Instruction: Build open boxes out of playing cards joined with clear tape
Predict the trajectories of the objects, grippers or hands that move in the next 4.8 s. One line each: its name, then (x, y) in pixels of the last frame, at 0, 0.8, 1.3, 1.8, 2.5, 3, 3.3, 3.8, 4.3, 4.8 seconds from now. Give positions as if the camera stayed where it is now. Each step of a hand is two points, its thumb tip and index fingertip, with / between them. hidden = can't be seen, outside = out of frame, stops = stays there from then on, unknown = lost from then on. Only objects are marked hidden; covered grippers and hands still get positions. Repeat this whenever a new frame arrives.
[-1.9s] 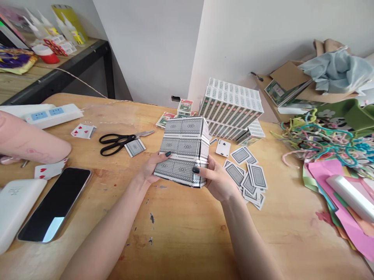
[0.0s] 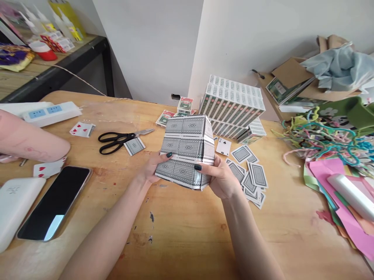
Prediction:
open box made of playing cards: (186, 152) (181, 146) (181, 145) (179, 143) (180, 141) (180, 143) (176, 149) stops
left hand: (173, 156)/(178, 150) (171, 151)/(175, 144) (171, 151)/(174, 144) (169, 149)/(172, 144) (172, 149)/(174, 142) (172, 148)/(172, 140) (169, 152)/(162, 136) (175, 155)/(168, 139) stops
right hand: (197, 168)/(196, 150) (197, 170)/(196, 150) (197, 172)/(194, 152) (201, 164)/(195, 152) (201, 153)/(194, 146) (199, 154)/(193, 148) (193, 162)/(186, 156) (192, 157)/(185, 155) (196, 157)/(193, 145) (192, 163)/(190, 153)

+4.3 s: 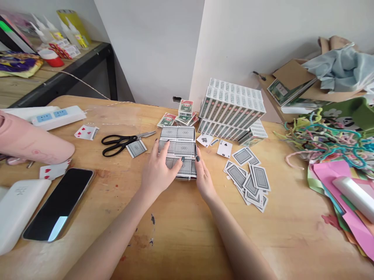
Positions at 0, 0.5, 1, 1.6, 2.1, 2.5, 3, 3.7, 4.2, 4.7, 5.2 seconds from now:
right hand: (197, 159)/(194, 148) (193, 165)/(191, 155) (196, 173)/(191, 156) (198, 167)/(201, 152) (194, 165)/(195, 147) (195, 165)/(190, 160) (203, 161)/(191, 162) (195, 162)/(189, 158) (195, 161)/(190, 156) (193, 171)/(187, 156) (196, 168)/(192, 158)

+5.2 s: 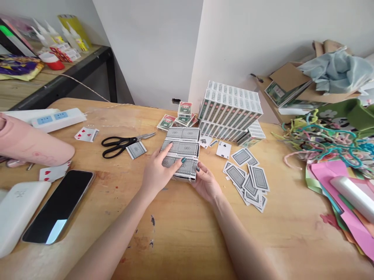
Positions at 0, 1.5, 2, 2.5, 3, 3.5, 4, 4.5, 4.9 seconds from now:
open box made of playing cards: (181, 153) (183, 157) (183, 160) (180, 161) (180, 164) (180, 163) (181, 161) stops
left hand: (180, 159)/(173, 144) (193, 186)/(199, 171) (168, 155)/(161, 137) (174, 157)/(169, 136) stops
right hand: (195, 168)/(191, 159) (197, 160)/(196, 160) (199, 160)/(201, 150) (199, 155)/(198, 147) (199, 162)/(199, 159) (198, 161)/(194, 171) (201, 160)/(206, 177) (197, 171)/(201, 154) (210, 165)/(209, 157)

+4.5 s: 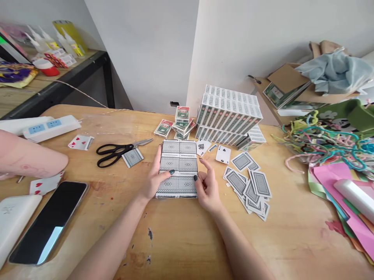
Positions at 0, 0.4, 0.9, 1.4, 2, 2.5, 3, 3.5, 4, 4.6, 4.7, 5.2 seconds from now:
open box made of playing cards: (178, 168) (180, 168) (180, 168) (180, 174) (180, 179) (183, 179) (183, 179) (183, 180) (184, 181) (193, 190) (183, 195) (185, 209)
left hand: (171, 170)/(161, 146) (165, 166)/(158, 145) (167, 170)/(162, 148) (156, 163)/(159, 153) (135, 161)/(145, 154) (162, 160)/(160, 149) (165, 171)/(159, 156) (175, 176)/(173, 159) (174, 203)/(173, 165) (160, 178)/(171, 172) (149, 169)/(165, 167) (171, 175)/(174, 179)
right hand: (196, 179)/(200, 162) (210, 174)/(209, 164) (211, 169)/(208, 163) (212, 165)/(209, 162) (215, 161)/(209, 155) (202, 168)/(202, 153) (204, 171)/(208, 156) (193, 177)/(204, 163) (208, 173)/(209, 157) (223, 185)/(217, 165) (221, 174)/(213, 165) (198, 175)/(197, 179)

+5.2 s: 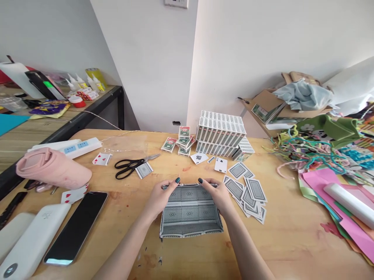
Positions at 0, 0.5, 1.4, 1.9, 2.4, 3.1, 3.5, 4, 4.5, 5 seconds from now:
open box made of playing cards: (191, 210) (192, 219) (192, 216) (194, 200) (195, 201) (191, 211) (190, 209) (195, 208) stops
left hand: (178, 181)/(180, 185) (169, 198)/(184, 186) (181, 189)/(185, 193) (172, 184)/(180, 171) (175, 192)/(183, 177) (173, 195)/(174, 180) (188, 175)/(191, 177) (189, 174)/(192, 177) (186, 175)/(193, 172) (184, 179)/(191, 172)
right hand: (200, 180)/(200, 185) (197, 208)/(195, 199) (195, 193)/(192, 193) (201, 181)/(194, 175) (214, 193)/(207, 184) (208, 186)/(198, 178) (204, 179)/(200, 180) (201, 175)/(198, 179) (197, 174)/(195, 169) (203, 181)/(195, 172)

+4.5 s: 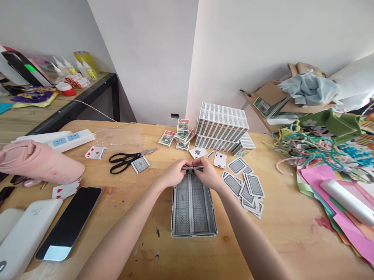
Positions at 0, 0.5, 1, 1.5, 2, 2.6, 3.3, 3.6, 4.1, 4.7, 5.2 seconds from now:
open box made of playing cards: (193, 203) (193, 202) (197, 198) (192, 196) (188, 191) (183, 187) (190, 195) (185, 177) (184, 178) (184, 181) (186, 183)
left hand: (184, 171)/(192, 167) (182, 174)/(189, 168) (178, 172)/(184, 171) (176, 173)/(178, 176) (168, 174)/(177, 169) (163, 189)/(165, 175) (180, 166)/(181, 166) (161, 178)/(156, 162) (171, 165)/(174, 165) (167, 168)/(173, 168) (172, 170)/(176, 170)
right hand: (196, 169)/(193, 164) (201, 176)/(194, 168) (201, 177)/(195, 162) (197, 174)/(197, 180) (207, 176)/(200, 169) (221, 163)/(214, 160) (210, 153)/(200, 153) (219, 160)/(215, 160) (203, 168)/(199, 167) (206, 170)/(201, 171) (195, 164)/(193, 165)

